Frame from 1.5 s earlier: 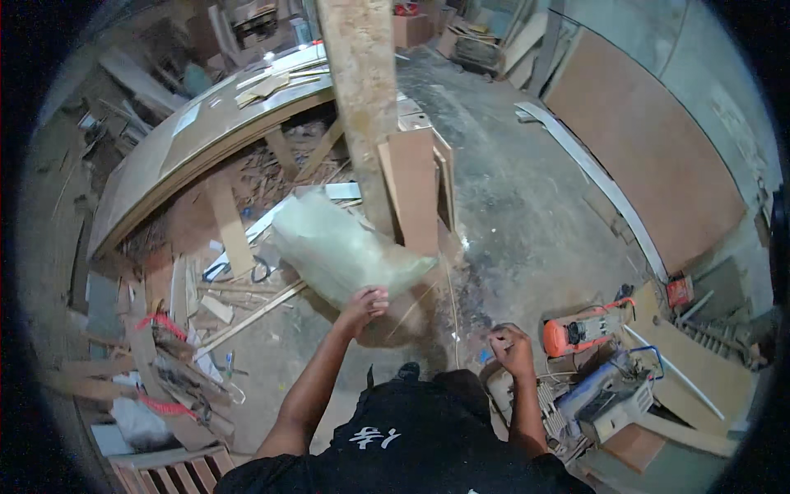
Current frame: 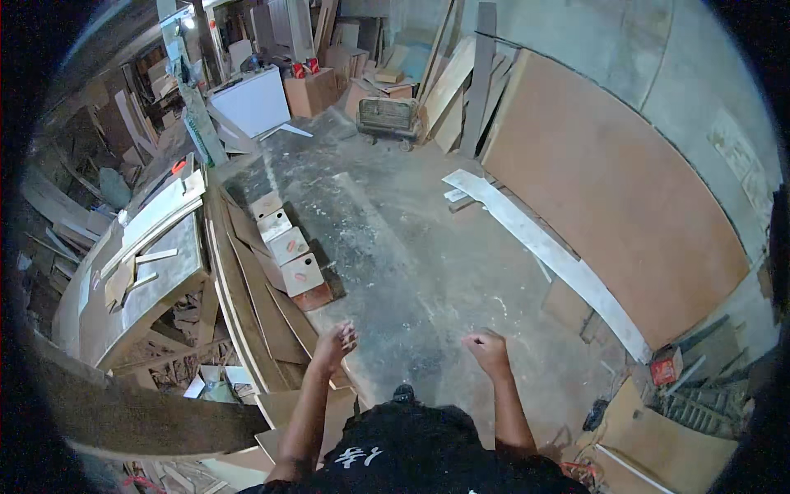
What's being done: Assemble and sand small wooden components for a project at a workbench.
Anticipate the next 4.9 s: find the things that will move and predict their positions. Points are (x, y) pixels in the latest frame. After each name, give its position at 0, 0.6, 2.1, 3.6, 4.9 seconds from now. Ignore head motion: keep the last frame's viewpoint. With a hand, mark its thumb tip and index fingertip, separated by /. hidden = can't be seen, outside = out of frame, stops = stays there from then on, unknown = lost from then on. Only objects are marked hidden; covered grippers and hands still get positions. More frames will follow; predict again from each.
left hand: (342, 324)/(349, 325) (371, 235)/(376, 239) (300, 137)/(305, 140) (235, 126)/(236, 127) (182, 199)/(180, 204)
right hand: (466, 342)/(469, 341) (485, 248)/(486, 246) (353, 119)/(357, 121) (254, 107)/(254, 108) (179, 149)/(178, 149)

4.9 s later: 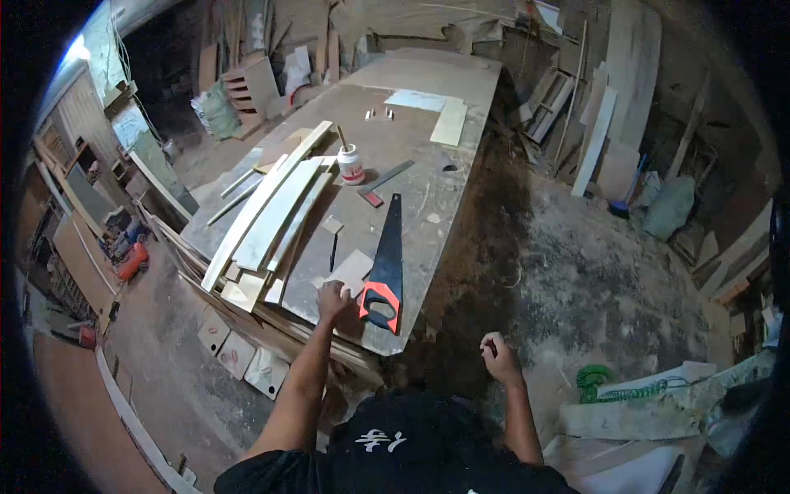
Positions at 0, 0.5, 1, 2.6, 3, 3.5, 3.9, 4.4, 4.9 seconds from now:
thin dark metal file: (333, 252) (333, 252) (332, 251) (365, 235) (377, 272) (385, 269) (476, 271) (552, 249) (581, 224)
left hand: (348, 293)/(339, 285) (343, 285)/(337, 281) (335, 276)/(330, 274) (373, 261)/(379, 259) (373, 294)/(380, 302) (377, 291)/(378, 299) (452, 285)/(451, 291) (526, 259)/(520, 269) (551, 233)/(551, 240)
right hand: (487, 345)/(486, 344) (482, 341)/(480, 337) (475, 342)/(473, 337) (462, 309)/(460, 304) (496, 360)/(496, 354) (493, 356)/(492, 351) (530, 382)/(532, 376) (576, 356)/(577, 352) (610, 328)/(612, 324)

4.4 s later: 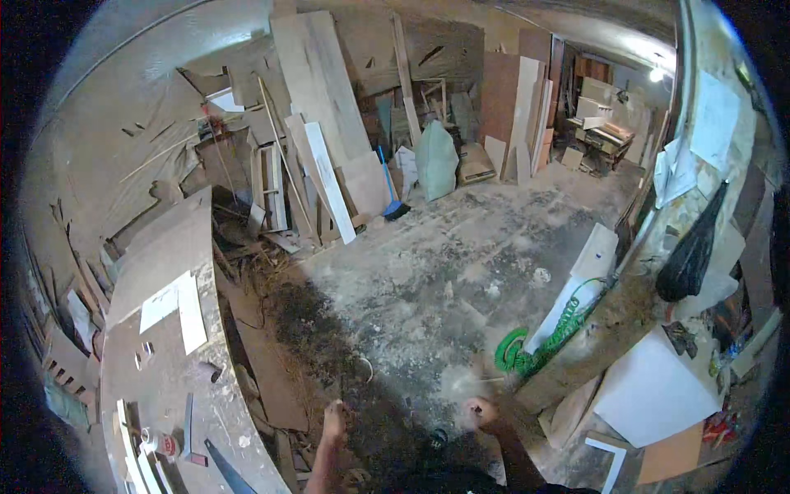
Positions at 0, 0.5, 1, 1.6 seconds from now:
thin dark metal file: (339, 390) (338, 351) (337, 355) (319, 378)
left hand: (337, 398)/(342, 410) (333, 355)/(339, 361) (333, 360)/(335, 367) (320, 388)/(325, 392)
right hand: (469, 411)/(466, 406) (473, 357)/(471, 351) (474, 342)/(470, 339) (436, 353)/(433, 348)

